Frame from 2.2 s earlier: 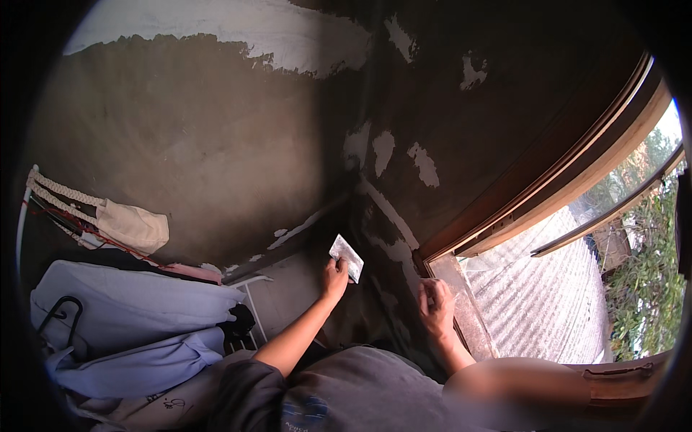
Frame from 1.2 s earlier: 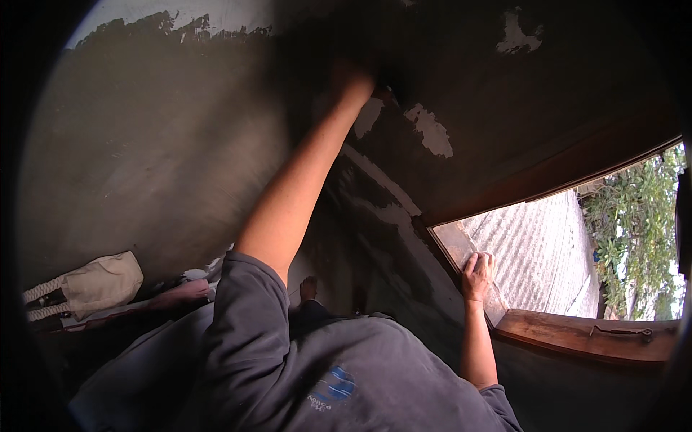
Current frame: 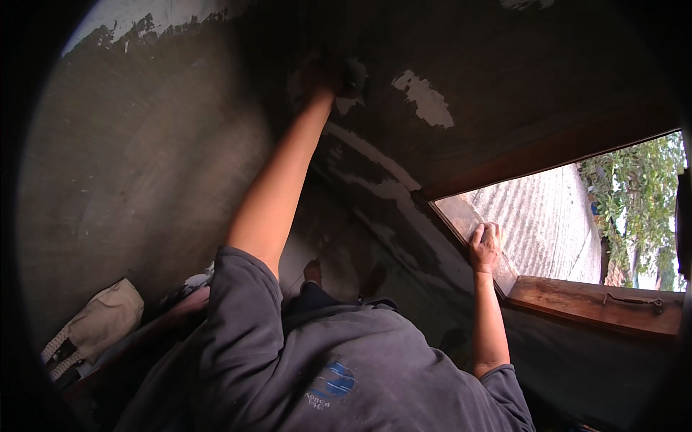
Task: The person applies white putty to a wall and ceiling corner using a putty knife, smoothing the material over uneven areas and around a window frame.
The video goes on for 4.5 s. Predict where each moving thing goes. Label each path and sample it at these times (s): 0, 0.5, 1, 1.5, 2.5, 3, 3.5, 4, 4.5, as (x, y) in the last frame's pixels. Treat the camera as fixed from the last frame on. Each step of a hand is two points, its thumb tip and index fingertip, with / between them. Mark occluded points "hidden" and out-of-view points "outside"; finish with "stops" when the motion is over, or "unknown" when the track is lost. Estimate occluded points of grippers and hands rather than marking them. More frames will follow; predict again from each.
flat metal putty knife: (348, 78) (343, 83) (338, 90) (329, 98) (323, 98) (328, 100) (329, 101) (367, 88) (372, 96)
left hand: (335, 49)/(321, 43) (331, 58)/(310, 62) (330, 65)/(314, 65) (327, 87)/(315, 82) (326, 97)/(324, 97) (329, 96)/(325, 95) (334, 101)/(332, 101) (375, 93)/(371, 95) (381, 105)/(374, 92)

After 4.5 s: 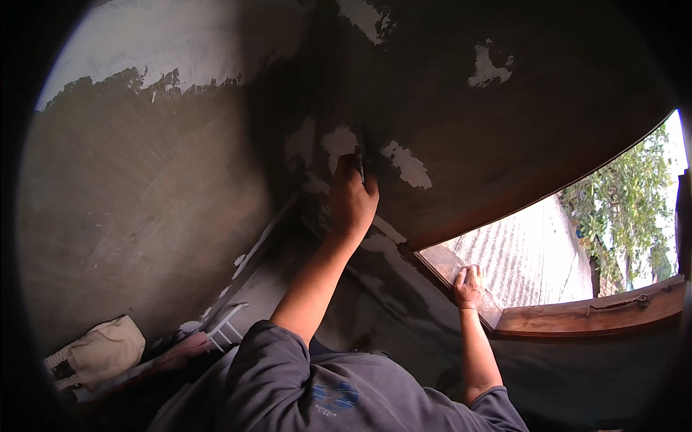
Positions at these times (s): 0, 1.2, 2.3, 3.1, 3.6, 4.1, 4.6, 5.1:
flat metal putty knife: (360, 162) (334, 13) (381, 39) (345, 23) (325, 29) (408, 199) (358, 157) (342, 149)
left hand: (368, 170)/(362, 158) (330, 23)/(326, 8) (378, 81)/(371, 46) (358, 45)/(349, 18) (329, 52)/(322, 32) (413, 218)/(408, 193) (369, 176)/(355, 153) (352, 171)/(339, 150)

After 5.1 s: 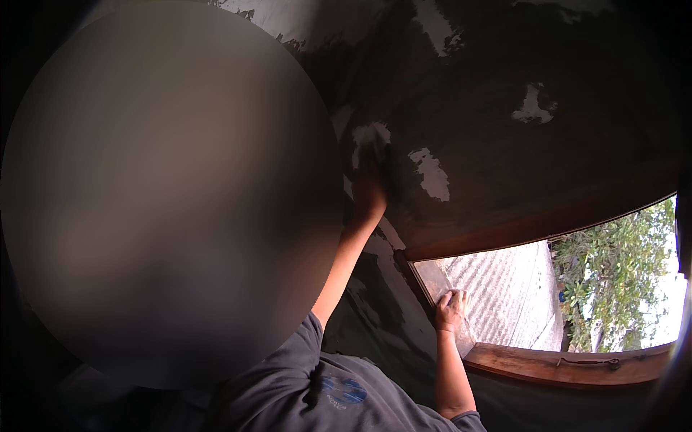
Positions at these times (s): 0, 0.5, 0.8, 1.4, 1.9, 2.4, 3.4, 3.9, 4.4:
flat metal putty knife: (371, 145) (357, 144) (357, 146) (350, 150) (361, 152) (352, 151) (352, 156) (360, 150) (348, 156)
left hand: (374, 168)/(368, 145) (364, 161)/(360, 140) (365, 164)/(359, 146) (361, 171)/(357, 153) (363, 177)/(361, 160) (360, 174)/(358, 156) (362, 179)/(359, 164) (366, 172)/(363, 152) (350, 174)/(349, 167)

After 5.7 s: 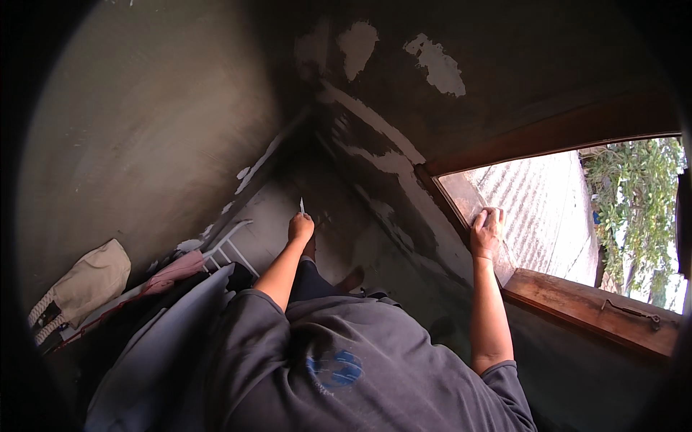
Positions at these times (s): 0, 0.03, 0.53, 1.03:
flat metal putty knife: (302, 208) (303, 208) (312, 212) (332, 237)
left hand: (306, 213)/(303, 217) (307, 213)/(304, 217) (315, 217)/(312, 221) (332, 237)/(328, 242)

